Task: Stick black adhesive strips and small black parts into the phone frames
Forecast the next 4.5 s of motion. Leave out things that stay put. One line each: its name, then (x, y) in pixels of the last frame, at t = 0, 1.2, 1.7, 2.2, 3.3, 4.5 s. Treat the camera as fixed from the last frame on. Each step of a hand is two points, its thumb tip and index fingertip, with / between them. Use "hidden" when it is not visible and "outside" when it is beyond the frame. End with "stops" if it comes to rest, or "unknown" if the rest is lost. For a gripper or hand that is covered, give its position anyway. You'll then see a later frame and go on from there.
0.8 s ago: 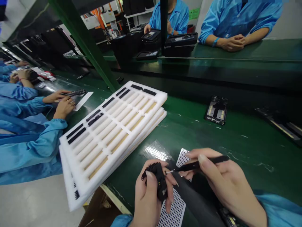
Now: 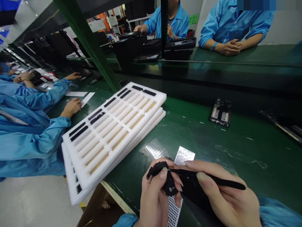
stack of small black parts: (163, 177) hidden hidden (194, 146) (219, 197) hidden
black tweezers: (208, 178) (238, 152) (232, 142) (243, 142) outside outside
left hand: (165, 168)/(173, 166) (167, 186)/(185, 176) (185, 150)/(201, 143) (203, 149)/(201, 140) (230, 201)/(240, 206) outside
right hand: (198, 175)/(187, 167) (237, 144)/(228, 149) (231, 136)/(222, 141) (246, 137)/(231, 140) outside/(284, 201) outside

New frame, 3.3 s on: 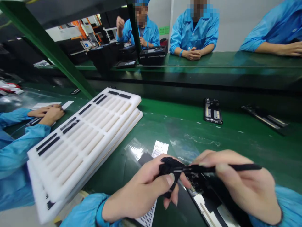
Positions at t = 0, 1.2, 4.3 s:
black tweezers: (217, 168) (162, 219) (234, 157)
left hand: (177, 173)/(185, 174) outside unknown
right hand: (216, 159)/(204, 161) (158, 225)/(149, 224) (231, 146)/(228, 156)

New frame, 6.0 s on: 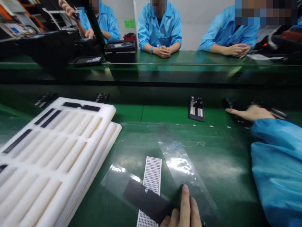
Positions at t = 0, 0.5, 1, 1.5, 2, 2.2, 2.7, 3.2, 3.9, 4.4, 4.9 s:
stack of small black parts: hidden (135, 206) outside (140, 226) (143, 205) (143, 206) outside outside outside hidden hidden
black tweezers: hidden hidden hidden (148, 164) (149, 164) (149, 165) (166, 211) (165, 216) (181, 212) outside outside
black phone frame: (240, 113) (202, 183) (200, 192) stops
clear sheet of black adhesive strips: (144, 199) (144, 199) (144, 199) (160, 218) (161, 210) (160, 210) (150, 207) stops
right hand: (227, 107)/(246, 113) (198, 186)/(191, 153) unknown

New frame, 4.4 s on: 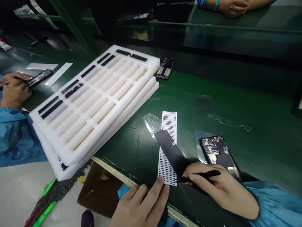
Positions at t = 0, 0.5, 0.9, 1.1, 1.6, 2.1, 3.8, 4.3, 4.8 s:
black tweezers: (198, 177) (196, 182) (198, 189) (194, 181) (223, 164) (239, 137) (233, 100) (230, 103) (261, 104)
left hand: (159, 207)/(168, 185) (152, 203)/(168, 187) (154, 203)/(167, 187) (151, 203)/(166, 188) (148, 189)/(160, 182) (184, 160)/(199, 145) unknown
right hand: (189, 175)/(183, 179) (188, 183)/(180, 183) (187, 190)/(180, 194) (186, 183)/(179, 186) (213, 158)/(199, 156) (229, 133)/(219, 139) (234, 94)/(224, 104) (225, 101)/(218, 109) (248, 99)/(238, 107)

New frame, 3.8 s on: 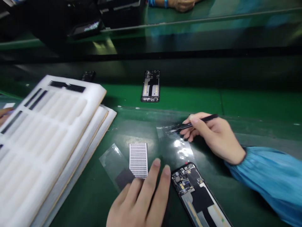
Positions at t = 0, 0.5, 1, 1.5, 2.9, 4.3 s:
stack of small black parts: hidden hidden (155, 154) (166, 180) hidden hidden
black tweezers: (193, 124) (192, 127) (216, 145) (219, 167) (213, 170) (213, 175)
black phone frame: (201, 199) (201, 199) (201, 199) (201, 199) hidden (218, 215)
right hand: (191, 119)/(186, 128) (185, 125)/(181, 135) (200, 137)/(191, 150) (205, 160)/(191, 171) (219, 182)/(216, 190) (222, 189)/(217, 192)

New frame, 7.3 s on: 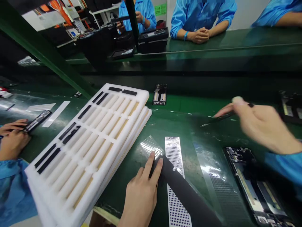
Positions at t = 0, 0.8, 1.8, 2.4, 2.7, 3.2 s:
stack of small black parts: (151, 185) (154, 176) (158, 193) (176, 148) (184, 146) (195, 142)
black tweezers: (226, 115) (179, 142) (198, 171) (226, 124) (222, 122) (220, 123)
left hand: (147, 180)/(160, 160) (155, 176)/(159, 162) (155, 184)/(167, 176) (174, 151)/(179, 141) (181, 146)/(194, 133) (183, 142)/(193, 134)
right hand: (231, 103)/(219, 120) (173, 137)/(168, 150) (187, 167)/(176, 173) (223, 115)/(215, 123) (219, 116)/(211, 126) (216, 118)/(213, 132)

